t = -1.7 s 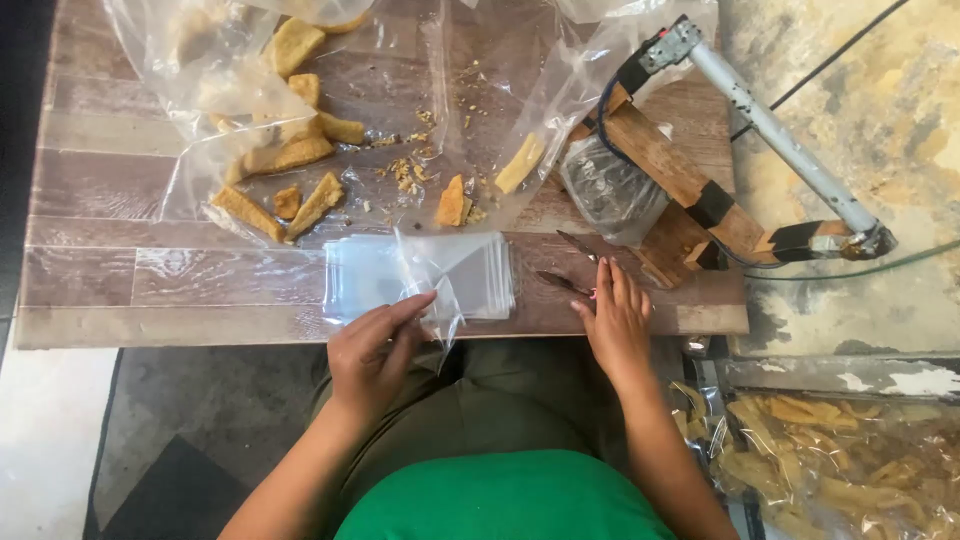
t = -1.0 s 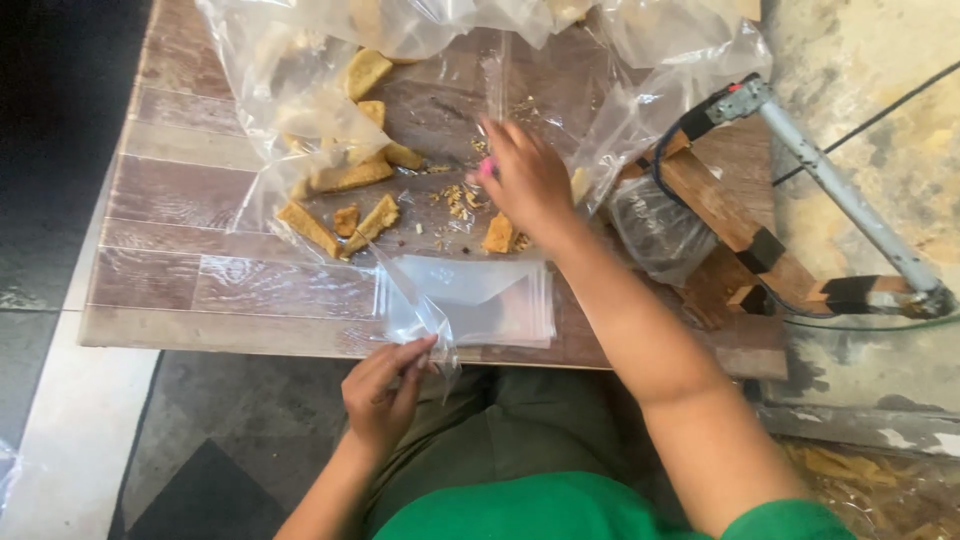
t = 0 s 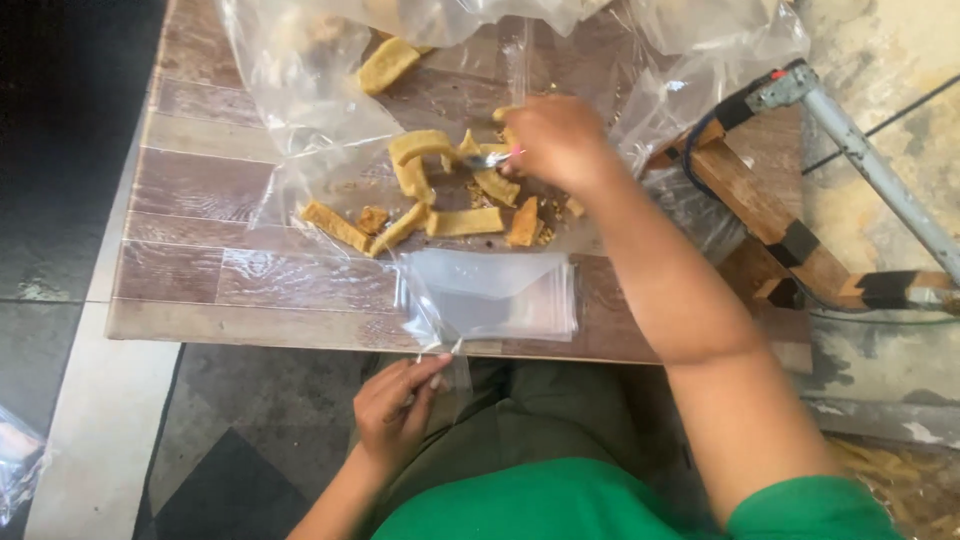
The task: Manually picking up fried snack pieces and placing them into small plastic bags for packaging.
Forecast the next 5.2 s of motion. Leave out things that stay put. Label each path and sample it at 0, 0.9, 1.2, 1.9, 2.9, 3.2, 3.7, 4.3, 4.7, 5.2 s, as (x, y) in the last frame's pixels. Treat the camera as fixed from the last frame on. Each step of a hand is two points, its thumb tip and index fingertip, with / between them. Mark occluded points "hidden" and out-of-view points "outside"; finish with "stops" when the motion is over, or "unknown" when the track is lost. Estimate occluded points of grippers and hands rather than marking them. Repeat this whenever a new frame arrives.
metal tongs with pink band: (495, 158) (585, 265) (602, 288) (581, 200) (581, 305) (553, 300) (612, 273) (570, 252) (630, 291) (606, 276)
small clear plastic bag: (437, 337) (486, 288) (503, 287) (461, 263) (486, 270) (498, 277) (472, 258) (444, 278) (463, 317) (514, 311)
curved fried snack strip: (408, 153) (403, 173) stops
wide fried snack strip: hidden (519, 164) (519, 164) (519, 164) (508, 283) (485, 267) (463, 247) (464, 302) (437, 359) (501, 325)
long fried snack strip: hidden (502, 264) (530, 291) (465, 258) (471, 256) (466, 250) (449, 243) (425, 263) (449, 311) (493, 311)
straight fried snack strip: (465, 222) (465, 222) (465, 222) (465, 222) (465, 222) (465, 222) (465, 222) (515, 226) (556, 291) (547, 301)
left hand: (436, 377)/(444, 359) (445, 286)/(454, 263) (472, 284)/(481, 262) (424, 245)/(434, 223) (499, 291)/(513, 269) (556, 341)/(577, 321) (440, 257)/(449, 241) (426, 275)/(426, 238) (444, 340)/(468, 277) (487, 333)/(511, 281)
right hand: (506, 171)/(515, 143) (605, 283)/(595, 249) (643, 295)/(627, 282) (611, 217)/(600, 193) (595, 327)/(589, 297) (566, 319)/(565, 294) (604, 288)/(619, 241) (586, 264)/(579, 236) (646, 305)/(624, 280) (629, 287)/(613, 258)

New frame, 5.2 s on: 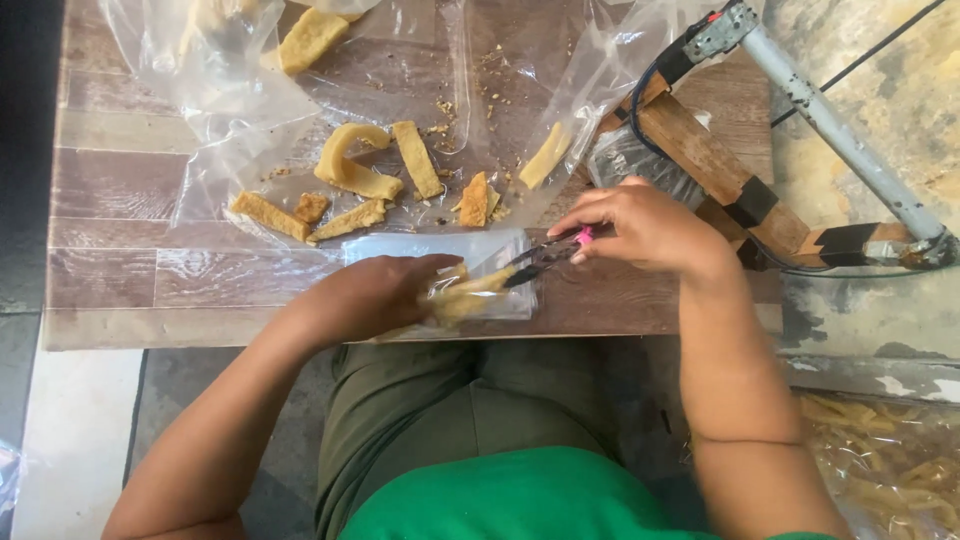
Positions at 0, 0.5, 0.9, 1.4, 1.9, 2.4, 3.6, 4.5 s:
metal tongs with pink band: (552, 252) (597, 255) (626, 275) stops
small clear plastic bag: (458, 295) (450, 265) (539, 289) (618, 303) (656, 270) (727, 210) (633, 267) (824, 446)
wide fried snack strip: (447, 310) (455, 307) (546, 306) (618, 305) (660, 273) (716, 227) (629, 270) (827, 451)
long fried snack strip: (435, 297) (435, 272) (531, 288) (615, 302) (650, 273) (699, 216) (625, 268) (819, 439)
straight fried snack strip: (480, 285) (448, 232) (536, 273) (635, 295) (683, 266) (773, 196) (650, 260) (855, 436)
left hand: (429, 320)/(453, 264) (460, 270)/(457, 230) (533, 266)/(542, 230) (592, 314)/(601, 316) (647, 231)/(659, 244) (776, 130)/(764, 138) (595, 205)/(592, 204) (672, 407)/(691, 355)
right hand: (574, 263)/(558, 233) (596, 289)/(615, 231) (554, 259)/(550, 251) (655, 313)/(630, 285) (749, 267)/(736, 237) (839, 210)/(825, 207) (617, 305)/(711, 234) (886, 463)/(881, 470)

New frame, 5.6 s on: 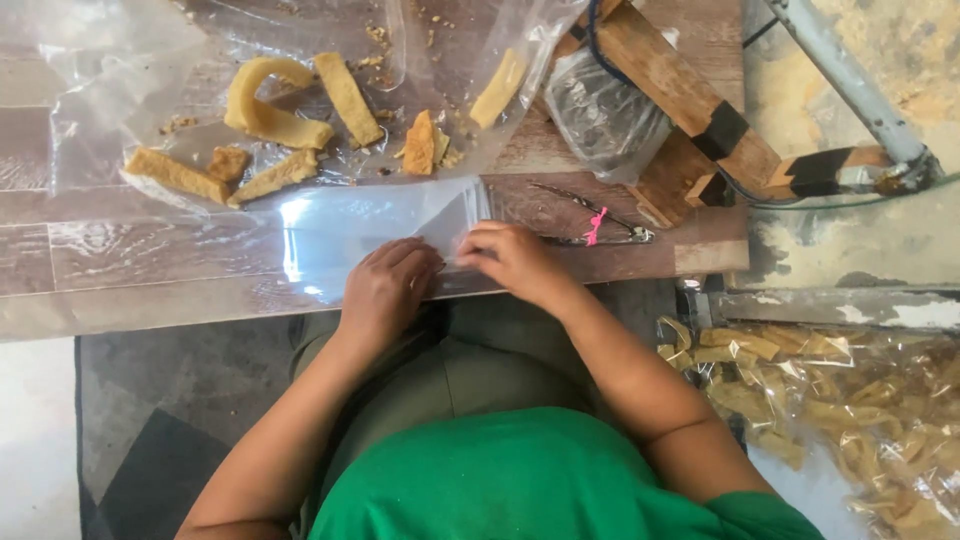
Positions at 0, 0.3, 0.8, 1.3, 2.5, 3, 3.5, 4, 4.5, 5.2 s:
metal tongs with pink band: (590, 222) (590, 222) (590, 222) (590, 222) (410, 148) (404, 236) (373, 153) (483, 246) (463, 233) (415, 186)
small clear plastic bag: (398, 240) (390, 238) (447, 246) (491, 278) (244, 204) (290, 215) (268, 240) (343, 230) (377, 226) (297, 255)
curved fried snack strip: (250, 105) (250, 105) (250, 105) (250, 105) (250, 105) (250, 105) (250, 105) (383, 234) (364, 221) (294, 226)
flat fried snack strip: (348, 99) (348, 99) (348, 99) (348, 99) (350, 107) (294, 197) (283, 231) (313, 208) (321, 208) (320, 249)
left hand: (431, 267)/(434, 263) (421, 263)/(430, 261) (356, 229)/(362, 277) (487, 274)/(461, 276) (293, 211)/(294, 183) (345, 236)/(353, 198) (226, 232)/(245, 199) (344, 242)/(353, 214) (385, 277)/(360, 206) (332, 257)/(290, 241)
right hand: (457, 260)/(462, 259) (457, 265)/(463, 258) (574, 215)/(576, 217) (490, 293)/(521, 303) (413, 181)/(426, 150) (425, 259)/(412, 220) (388, 171)/(372, 137) (489, 269)/(482, 237) (478, 251)/(465, 223) (420, 207)/(418, 172)

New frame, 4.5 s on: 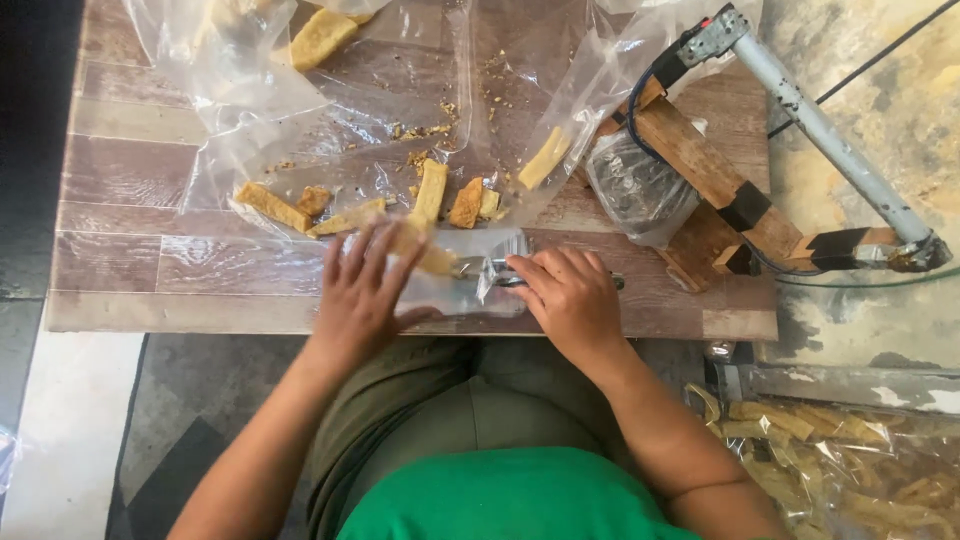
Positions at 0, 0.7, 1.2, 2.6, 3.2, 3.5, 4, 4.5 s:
metal tongs with pink band: (507, 272) (470, 227) (539, 295) hidden (653, 271) stops
small clear plastic bag: (435, 258) (365, 276) (448, 295) (571, 296) (548, 344) (566, 293) (613, 280) (638, 300)
curved fried snack strip: (420, 255) (355, 255) (432, 300) (577, 296) (561, 343) (576, 290) (636, 268) (677, 267)
flat fried snack strip: (387, 240) (372, 276) (412, 304) (572, 303) (555, 342) (583, 326) (632, 298) (656, 319)
short pale fried snack strip: (429, 192) (429, 192) (473, 292) (624, 285) (602, 330) (601, 283) (670, 273) (692, 298)
left hand: (434, 304)/(425, 238) (394, 280)/(360, 263) (435, 333)/(414, 275) (558, 345)/(578, 291) (563, 291)/(573, 277) (563, 261)/(572, 250) (600, 226)/(619, 221) (640, 207)/(651, 169)
right hand: (518, 289)/(510, 263) (472, 246)/(474, 216) (550, 300)/(535, 292) (605, 241)/(605, 245) (578, 294)/(576, 287) (582, 262)/(583, 262) (668, 252)/(659, 249) (715, 238)/(731, 210)

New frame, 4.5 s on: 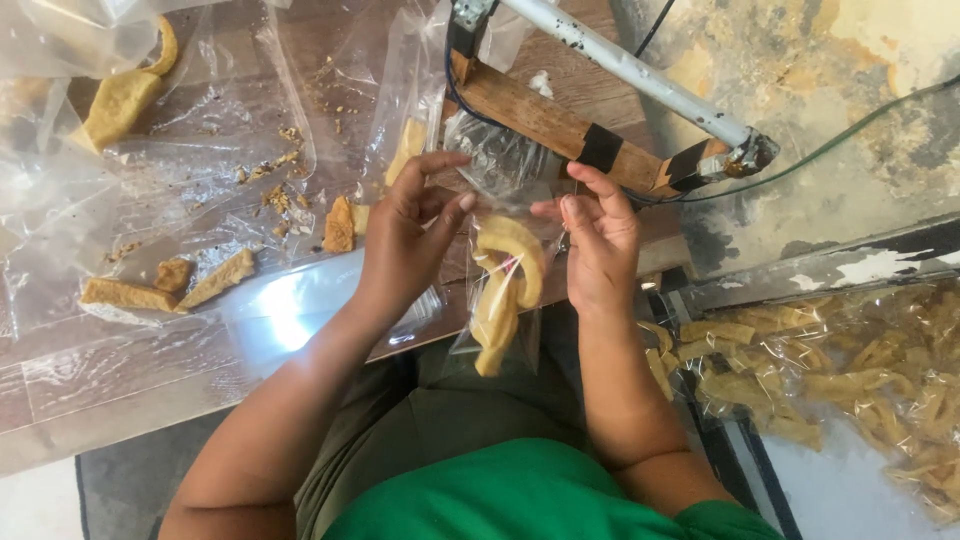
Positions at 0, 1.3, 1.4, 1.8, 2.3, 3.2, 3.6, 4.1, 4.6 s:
small clear plastic bag: (506, 288) (562, 161) (560, 166) (514, 245) (485, 287) (808, 337) hidden hidden hidden
curved fried snack strip: (513, 252) (588, 134) (586, 138) (515, 239) (485, 272) (833, 326) hidden hidden hidden
flat fried snack strip: (492, 318) (538, 193) (534, 201) hidden hidden hidden hidden hidden hidden
short pale fried snack strip: (506, 293) (559, 153) (557, 158) hidden hidden hidden hidden hidden hidden
left hand: (468, 199)/(463, 158) (565, 53)/(562, 56) (557, 59)/(559, 59) (488, 217)/(488, 214) (497, 308)/(476, 218) (544, 344)/(552, 318) (402, 331)/(400, 323) (374, 333)/(376, 321) (365, 333)/(366, 330)
right hand: (567, 200)/(575, 168) (664, 117)/(658, 111) (660, 123)/(657, 116) (575, 191)/(554, 204) (494, 311)/(535, 249) (833, 330)/(864, 325) (482, 329)/(479, 301) (399, 310)/(402, 309) (398, 310)/(399, 307)

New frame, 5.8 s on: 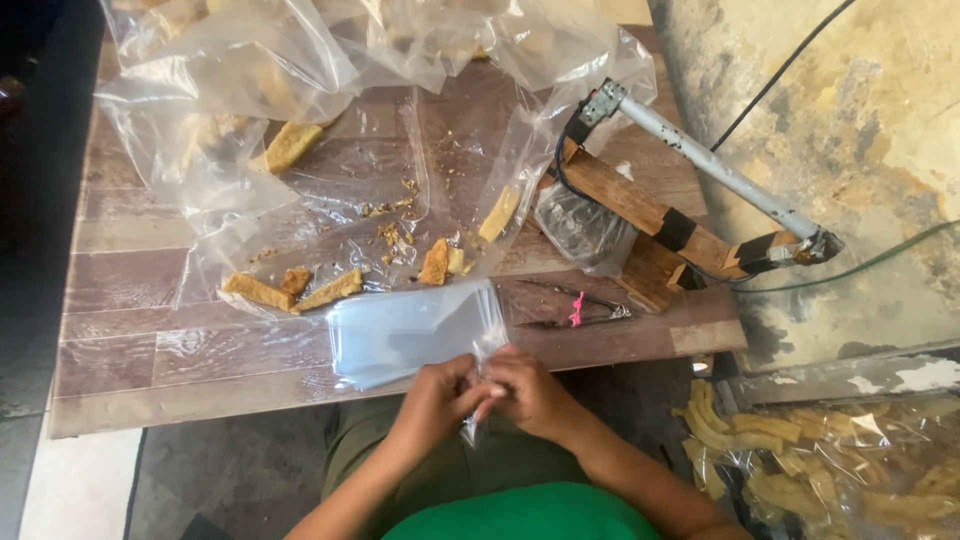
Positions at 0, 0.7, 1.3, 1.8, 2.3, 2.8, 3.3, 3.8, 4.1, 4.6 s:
metal tongs with pink band: (571, 306) (566, 310) (441, 209) (348, 58) (379, 140) (405, 211) (520, 270) (501, 280) (495, 285) (505, 279)
small clear plastic bag: (480, 382) (375, 336) (392, 305) (389, 301) (388, 302) (390, 302) (381, 301) (394, 324) (397, 331) (386, 298)
large clear plastic sack of snacks: (338, 120) (338, 120) (338, 120) (302, 85) (316, 104) (329, 122) stops
left hand: (502, 390)/(472, 397) (382, 382)/(398, 376) (398, 332)/(406, 318) (396, 333)/(401, 317) (390, 332)/(397, 319) (392, 332)/(399, 318) (399, 319)/(404, 308) (398, 322)/(401, 312) (403, 326)/(404, 315) (396, 321)/(398, 311)
right hand: (474, 406)/(500, 406) (562, 336)/(579, 287) (462, 189)/(448, 235) (344, 47)/(345, 82) unknown

